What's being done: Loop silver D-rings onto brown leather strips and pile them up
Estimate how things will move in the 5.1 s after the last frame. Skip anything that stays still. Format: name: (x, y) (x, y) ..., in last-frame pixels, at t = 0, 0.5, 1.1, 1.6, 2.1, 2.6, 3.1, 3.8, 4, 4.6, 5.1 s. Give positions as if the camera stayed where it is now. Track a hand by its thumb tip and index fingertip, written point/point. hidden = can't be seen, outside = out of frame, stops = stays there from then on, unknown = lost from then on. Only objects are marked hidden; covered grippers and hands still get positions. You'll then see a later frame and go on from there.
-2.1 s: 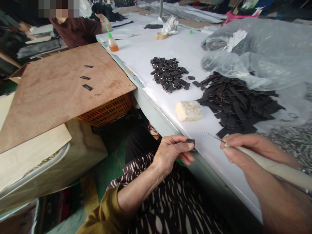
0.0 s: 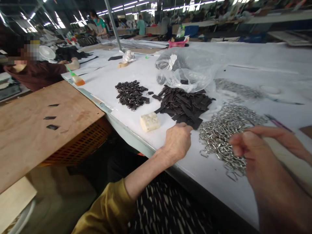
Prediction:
awl with white wrapped handle: (283, 155) (277, 161) (275, 164) (265, 168) (210, 171) (208, 173) (209, 170) (248, 169) (240, 172) (221, 171) (232, 177)
dark brown leather strip: hidden hidden hidden (192, 137) (192, 133) (193, 135) (195, 130) (198, 148) (201, 151) (197, 152) (204, 161)
silver D-ring: hidden hidden hidden hidden hidden hidden hidden (211, 146) (208, 146) (205, 148) (209, 147)
bunch of dark leather strips: (187, 121) (185, 116) (184, 120) (181, 128) (179, 127) (177, 125) (183, 134) (179, 133) stops
left hand: (190, 134)/(194, 136) (200, 126)/(201, 126) (190, 135)/(192, 135) (186, 150)/(194, 143) (190, 143)/(193, 141) (188, 138)/(191, 135) (195, 133)/(196, 135) (202, 148)/(204, 152) (203, 151)/(210, 153) (203, 156)/(195, 155) (204, 164)/(211, 170)
right hand: (243, 132)/(248, 132) (240, 136)/(239, 135) (236, 140)/(235, 139) (228, 146)/(226, 149) (209, 162)/(204, 162) (208, 165)/(205, 162) (211, 163)/(204, 160) (221, 149)/(222, 149) (216, 152)/(216, 152) (207, 163)/(208, 152) (216, 156)/(214, 150)

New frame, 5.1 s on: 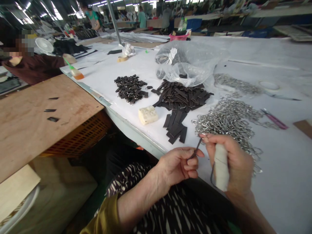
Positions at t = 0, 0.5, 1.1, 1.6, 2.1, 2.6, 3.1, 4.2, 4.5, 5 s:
awl with white wrapped handle: (221, 162) (200, 160) (203, 161) (198, 164) (208, 163) (201, 168) (193, 173) (201, 165) (203, 160) (201, 161)
dark brown leather strip: (196, 149) (192, 151) (188, 147) (185, 145) (181, 143) (178, 144) (177, 148) (179, 145) stops
silver D-ring: (201, 136) (194, 142) (193, 140) (188, 139) (182, 138) (178, 142) (177, 142) (176, 143) stops
left hand: (196, 152)/(202, 157) (194, 147)/(196, 152) (191, 150)/(195, 156) (187, 151)/(191, 154) (186, 148)/(182, 133) (182, 147)/(180, 139) (177, 145)/(177, 140) (180, 145)/(184, 145) (178, 146)/(184, 147) (177, 148)/(182, 146)
right hand: (207, 144)/(206, 139) (192, 154)/(195, 144) (192, 156)/(195, 146) (191, 152)/(188, 143) (197, 149)/(195, 143) (190, 153)/(187, 151) (186, 154)/(180, 155) (183, 148)/(186, 147) stops

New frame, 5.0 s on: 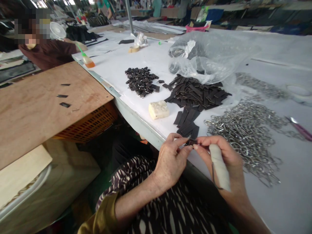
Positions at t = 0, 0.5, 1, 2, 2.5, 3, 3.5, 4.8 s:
awl with white wrapped handle: (218, 164) (216, 162) (212, 163) (217, 158) (201, 158) (200, 154) (197, 155) (230, 153)
dark brown leather strip: (192, 142) (189, 143) (187, 143) (184, 142) (180, 140) (180, 141) (180, 141) (170, 141)
silver D-ring: (188, 140) (188, 139) (187, 140) (186, 145) (182, 146) (182, 147) (182, 148) hidden
left hand: (191, 146)/(196, 146) (197, 146)/(198, 146) (194, 145)/(196, 147) (188, 144)/(190, 148) (183, 141)/(186, 146) (184, 141)/(185, 146) (184, 142)/(186, 147) (174, 140)/(176, 145)
right hand: (197, 146)/(202, 147) (194, 146)/(199, 146) (193, 145)/(197, 146) (196, 144)/(202, 146) (199, 152)/(197, 148) (195, 154)/(195, 145) (194, 151)/(191, 144) (210, 145)/(204, 141)

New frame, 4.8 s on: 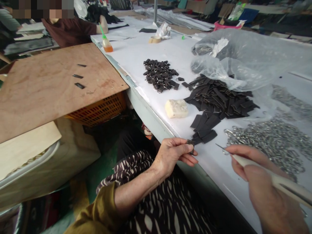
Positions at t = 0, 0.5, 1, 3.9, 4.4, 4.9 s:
awl with white wrapped handle: (266, 175) (247, 142) (228, 111) hidden hidden (206, 101)
dark brown leather strip: (191, 145) (173, 134) (158, 116) hidden hidden (165, 120)
left hand: (197, 145)/(196, 151) (177, 133)/(179, 139) (160, 113)/(163, 119) unknown

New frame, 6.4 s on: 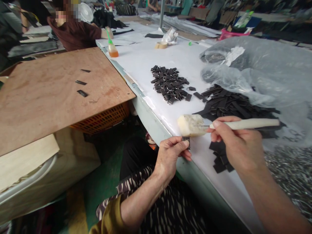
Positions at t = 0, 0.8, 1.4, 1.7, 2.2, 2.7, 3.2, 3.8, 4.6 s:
awl with white wrapped handle: (239, 125) (240, 126) (219, 124) (239, 124) (252, 148) (247, 151) (240, 150) (240, 154) (261, 157)
dark brown leather strip: (186, 143) (186, 145) (185, 145) (187, 145) (189, 148) (193, 150) (191, 149) (188, 149) (184, 151)
left hand: (189, 142)/(189, 148) (189, 144)/(189, 150) (189, 143)/(189, 149) (189, 144)/(190, 150) (193, 148)/(194, 153) (197, 151)/(198, 153) (194, 149)/(194, 154) (191, 148)/(194, 154) (186, 149)/(186, 156)
right hand: (213, 121)/(213, 123) (213, 122)/(214, 125) (199, 124)/(201, 127) (211, 122)/(212, 126) (231, 139)/(229, 142) (225, 144)/(223, 146) (221, 144)/(218, 146) (216, 148)/(215, 149) (249, 151)/(249, 152)

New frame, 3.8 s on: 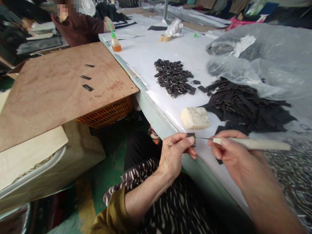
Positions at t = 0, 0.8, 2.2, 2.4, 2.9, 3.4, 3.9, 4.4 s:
awl with white wrapped handle: (244, 143) (266, 145) (231, 166) (239, 171) (281, 179) outside outside outside
dark brown leather strip: (191, 140) (187, 141) (201, 149) (206, 150) (200, 79) hidden hidden hidden
dark brown leather strip: hidden hidden hidden hidden hidden (238, 156) (238, 156) (251, 169)
left hand: (194, 138)/(197, 144) (189, 139)/(189, 146) (205, 150)/(201, 153) (211, 151)/(204, 150) (205, 83)/(198, 76) (234, 154)/(237, 151) (230, 158)/(230, 155) (227, 156)/(229, 155)
right hand: (220, 138)/(218, 139) (254, 140)/(254, 140) (208, 153)/(210, 148) (214, 157)/(216, 151) (250, 159)/(249, 154) (280, 167)/(274, 161) outside (307, 197)/(303, 195)

